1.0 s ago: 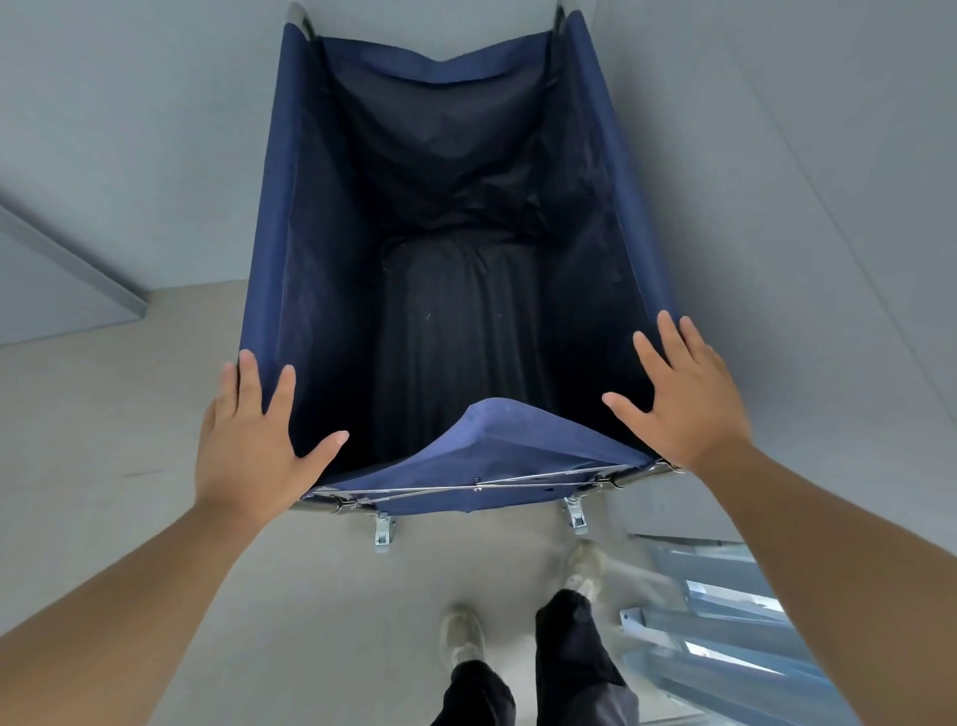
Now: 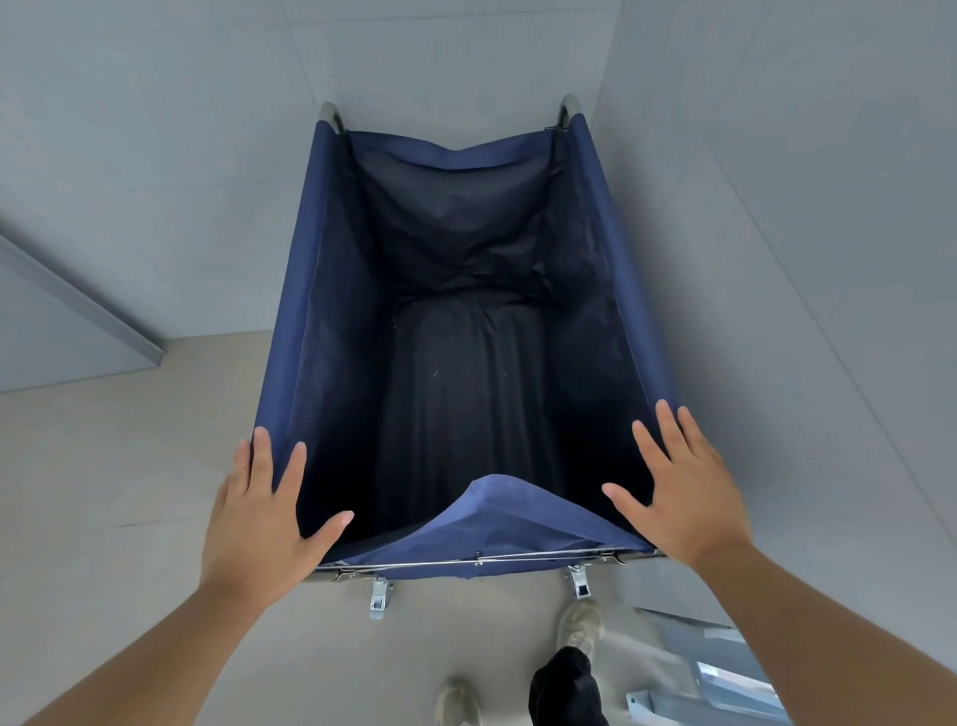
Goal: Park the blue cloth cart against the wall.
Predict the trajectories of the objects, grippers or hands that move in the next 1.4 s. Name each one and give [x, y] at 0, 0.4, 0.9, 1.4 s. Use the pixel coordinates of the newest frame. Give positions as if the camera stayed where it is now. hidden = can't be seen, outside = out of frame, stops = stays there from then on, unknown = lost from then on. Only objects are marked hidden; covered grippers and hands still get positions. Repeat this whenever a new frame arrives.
blue cloth cart: [467, 356] [479, 344] [473, 337] [463, 337]

